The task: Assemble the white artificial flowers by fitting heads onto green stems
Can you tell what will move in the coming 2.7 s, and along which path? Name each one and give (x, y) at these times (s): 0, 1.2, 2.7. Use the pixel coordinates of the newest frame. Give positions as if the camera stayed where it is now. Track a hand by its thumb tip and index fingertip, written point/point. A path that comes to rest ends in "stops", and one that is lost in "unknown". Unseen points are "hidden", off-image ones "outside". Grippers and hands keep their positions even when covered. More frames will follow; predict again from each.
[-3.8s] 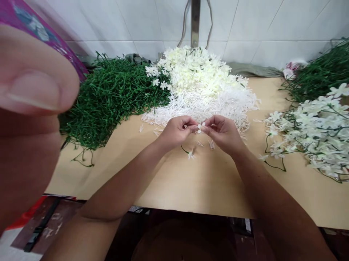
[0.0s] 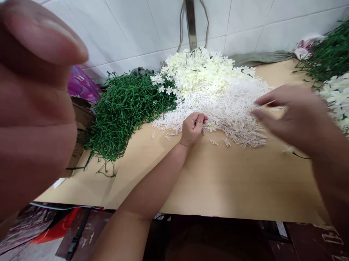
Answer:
right hand: (252, 115)/(253, 110) (232, 113)/(229, 117) (234, 111)/(231, 113)

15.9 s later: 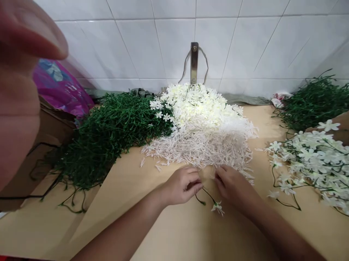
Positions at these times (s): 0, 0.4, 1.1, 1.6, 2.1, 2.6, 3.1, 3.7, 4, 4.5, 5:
white flower head: hidden hidden hidden hidden (200, 122) (202, 129) (228, 151) (231, 155) (229, 153) (230, 156) (230, 157)
thin white stamen piece: hidden hidden hidden hidden hidden (227, 162) (232, 155) (239, 154) (234, 153) (234, 156) (232, 158)
left hand: (204, 185)/(196, 190) (206, 184)/(199, 188) (201, 135)/(203, 127) (208, 121)/(209, 121) (196, 120)/(196, 119) (203, 132)/(203, 128) (226, 153)/(225, 154) (227, 156)/(230, 151) (228, 157)/(232, 152) (231, 158)/(233, 151) (232, 159)/(233, 150)
right hand: (219, 178)/(217, 183) (216, 180)/(215, 184) (220, 167)/(216, 170) (226, 164)/(224, 166) (226, 162)/(228, 166) (227, 162)/(228, 164) (230, 161)/(232, 161) (238, 156)/(239, 157) (233, 159)/(234, 159) (234, 158)/(234, 158) (232, 160)/(231, 160)

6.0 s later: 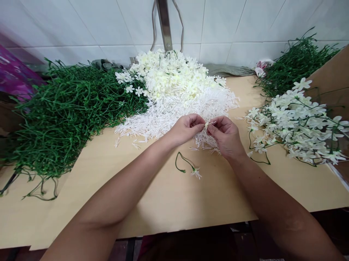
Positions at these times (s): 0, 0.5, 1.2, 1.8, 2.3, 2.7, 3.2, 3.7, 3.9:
forked green stem: (183, 157) (183, 157) (183, 157) (183, 157) (187, 159) (178, 140) (179, 157) (182, 163) (182, 164)
white flower head: (196, 173) (196, 173) (196, 173) (196, 173) (196, 173) (175, 128) (188, 145) (198, 157) (199, 161)
white flower head: (207, 125) (202, 132) (204, 134) (205, 134) (199, 140) (198, 139) (193, 140) (189, 144) (185, 147)
thin white stamen piece: (212, 124) (208, 130) (209, 131) hidden hidden hidden hidden hidden hidden
left hand: (204, 126)/(204, 127) (196, 130)/(196, 133) (139, 100)/(140, 104) (132, 109)/(133, 104) (182, 163)/(183, 165) (174, 137)/(175, 133) (183, 149)/(176, 156) (185, 150)/(182, 159) (184, 150)/(182, 159)
right hand: (206, 126)/(212, 124) (202, 133)/(206, 131) (203, 134)/(206, 134) (200, 135)/(207, 133) (201, 138)/(204, 136) (199, 140)/(202, 138) (193, 141)/(198, 140) (189, 146)/(194, 144) (184, 149)/(190, 149)

